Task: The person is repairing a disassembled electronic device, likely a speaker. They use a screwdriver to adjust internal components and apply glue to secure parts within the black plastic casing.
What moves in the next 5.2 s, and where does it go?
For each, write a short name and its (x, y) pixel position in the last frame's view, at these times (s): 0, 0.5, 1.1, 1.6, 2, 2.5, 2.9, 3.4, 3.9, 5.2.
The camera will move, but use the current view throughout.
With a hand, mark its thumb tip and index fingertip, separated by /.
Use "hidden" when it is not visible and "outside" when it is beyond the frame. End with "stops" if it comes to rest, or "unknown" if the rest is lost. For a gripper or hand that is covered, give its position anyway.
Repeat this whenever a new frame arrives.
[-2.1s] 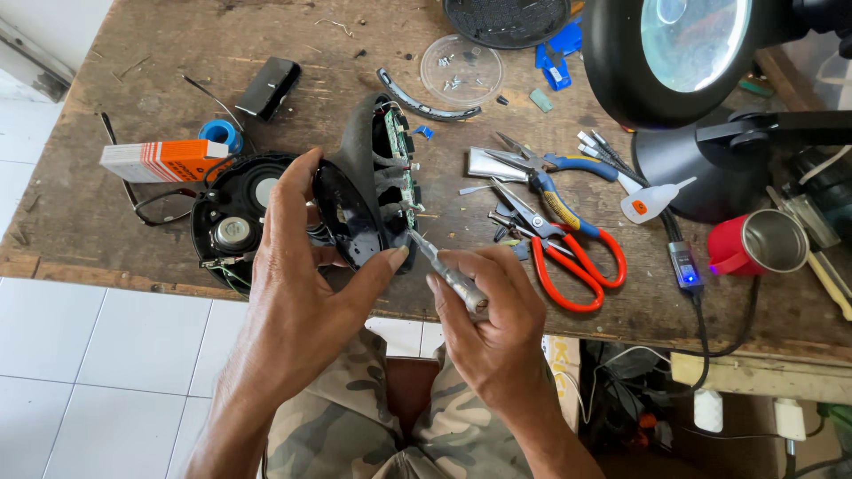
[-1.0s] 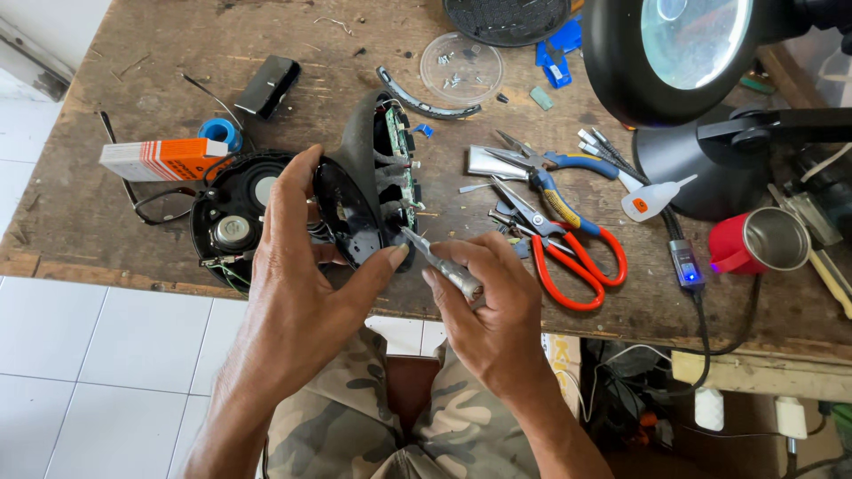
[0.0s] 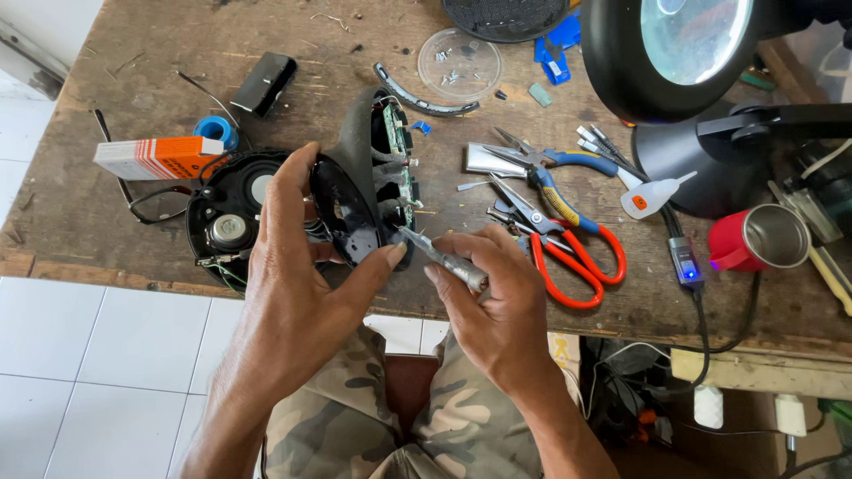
clear-handled screwdriver: (443, 258) (508, 252) (476, 208) stops
small white glue bottle with orange label: (648, 198) (648, 198) (648, 198) (539, 235) (455, 250) (435, 242) (426, 240) stops
right hand: (430, 267)/(436, 247) (506, 261)/(512, 245) (617, 218)/(682, 194) (526, 246)/(535, 224) (458, 261)/(457, 236) (439, 243)/(429, 232) (446, 246)/(426, 232) (442, 239)/(424, 227) (440, 240)/(425, 230) (430, 248)/(428, 231)

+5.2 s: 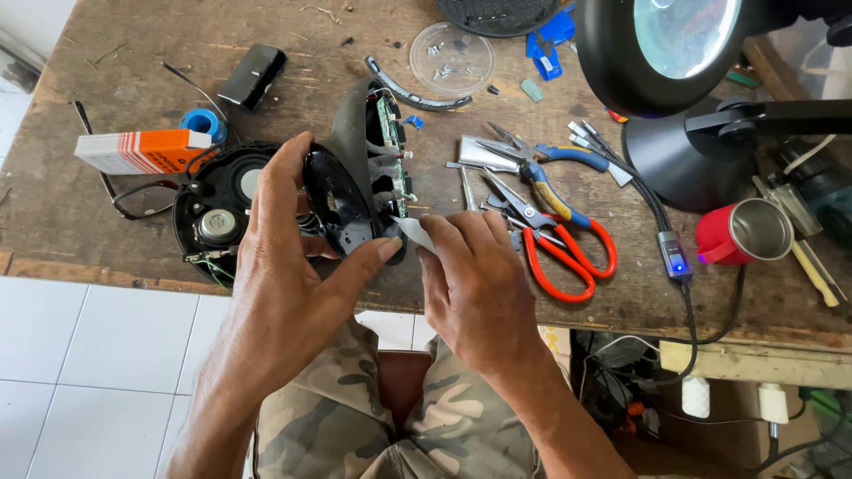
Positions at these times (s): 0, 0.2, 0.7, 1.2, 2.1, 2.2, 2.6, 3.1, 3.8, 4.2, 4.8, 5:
small white glue bottle with orange label: (422, 236) (424, 237) (439, 249) (436, 243) (425, 235) (434, 236) (440, 243) (420, 241) (424, 245) (439, 251) (421, 246) (426, 248)
right hand: (423, 241)/(421, 224) (420, 246)/(422, 221) (432, 252)/(437, 233) (438, 253)/(438, 228) (421, 242)/(420, 221) (427, 244)/(428, 223) (436, 250)/(438, 230) (420, 251)/(416, 230) (422, 254)/(420, 230) (438, 259)/(443, 241) (418, 253)/(418, 232) (422, 253)/(423, 234)

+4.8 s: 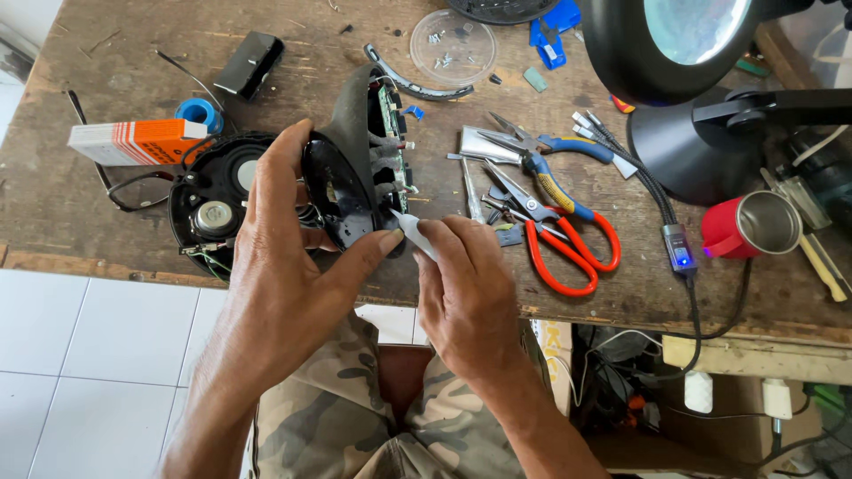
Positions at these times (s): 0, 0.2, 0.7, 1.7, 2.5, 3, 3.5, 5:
clear-handled screwdriver: (475, 208) (475, 208) (475, 208) (475, 208) (475, 208) (478, 219) (472, 266) (417, 258)
small white glue bottle with orange label: (422, 238) (427, 240) (500, 242) (614, 192) (629, 196) stops
right hand: (419, 246)/(419, 224) (423, 245)/(424, 226) (489, 254)/(509, 228) (603, 197)/(621, 180) (610, 206)/(624, 202) (461, 265)/(488, 235) (473, 303)/(486, 275) (418, 276)/(424, 252)

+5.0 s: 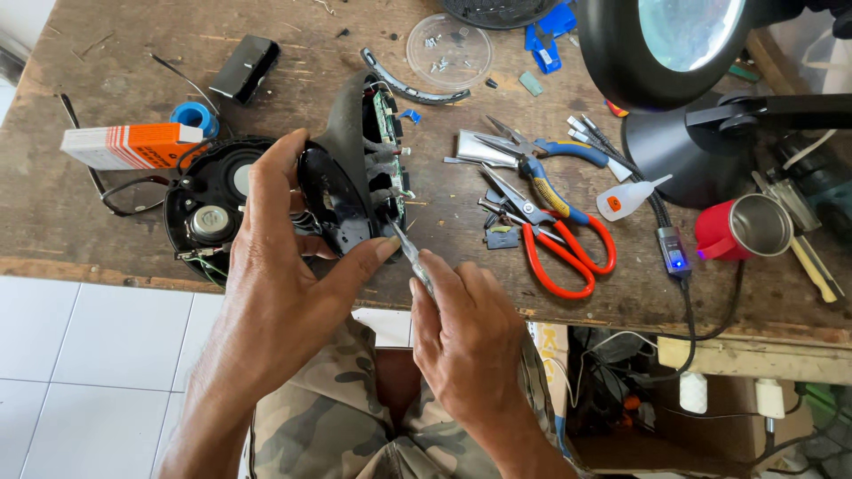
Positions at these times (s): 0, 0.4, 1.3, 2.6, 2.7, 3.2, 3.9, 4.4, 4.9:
black speaker casing with green circuit board: (351, 170) (351, 172) (349, 170) (367, 127) (384, 117) (406, 108) (414, 102) (419, 98) (426, 98)
clear-handled screwdriver: (417, 263) (416, 263) (431, 262) (500, 200) (512, 209) (520, 148) (505, 127) (484, 127) (491, 127)
left hand: (385, 248)/(310, 139) (385, 247)/(306, 144) (381, 241)/(300, 142) (364, 169)/(299, 114) (383, 158)/(318, 98) (409, 158)/(345, 89) (420, 154)/(351, 75) (429, 150)/(365, 69) (435, 156)/(369, 67)
right hand: (417, 280)/(422, 256) (419, 278)/(422, 255) (436, 279)/(437, 256) (478, 234)/(479, 198) (479, 236)/(491, 197) (485, 184)/(480, 159) (463, 168)/(466, 159) (450, 163)/(449, 152) (461, 164)/(453, 155)

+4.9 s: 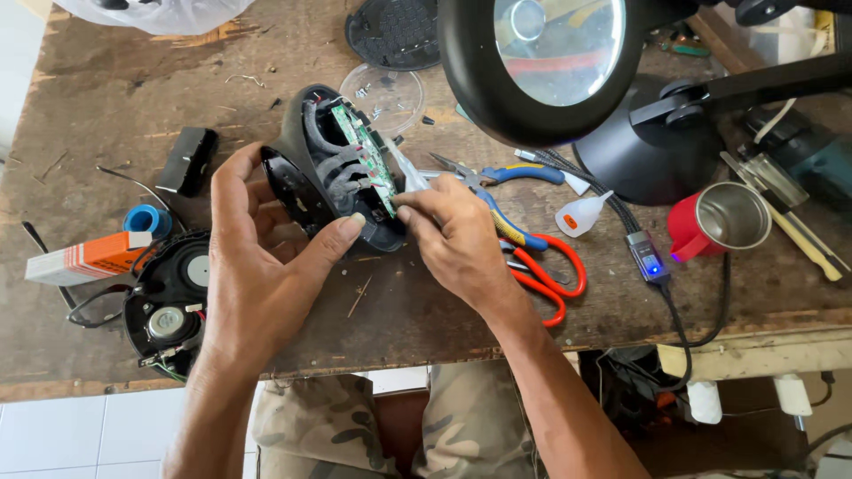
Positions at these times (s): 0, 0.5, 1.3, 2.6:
black speaker casing with green circuit board: (333, 169) (326, 181) (333, 193) (332, 193)
clear-handled screwdriver: (413, 177) (453, 203) (408, 280) (405, 281)
left hand: (352, 224)/(270, 151) (344, 238)/(262, 159) (368, 262)/(281, 172) (367, 266)/(285, 174)
right hand: (403, 211)/(393, 203) (431, 224)/(427, 197) (405, 298)/(404, 273) (398, 295)/(400, 272)

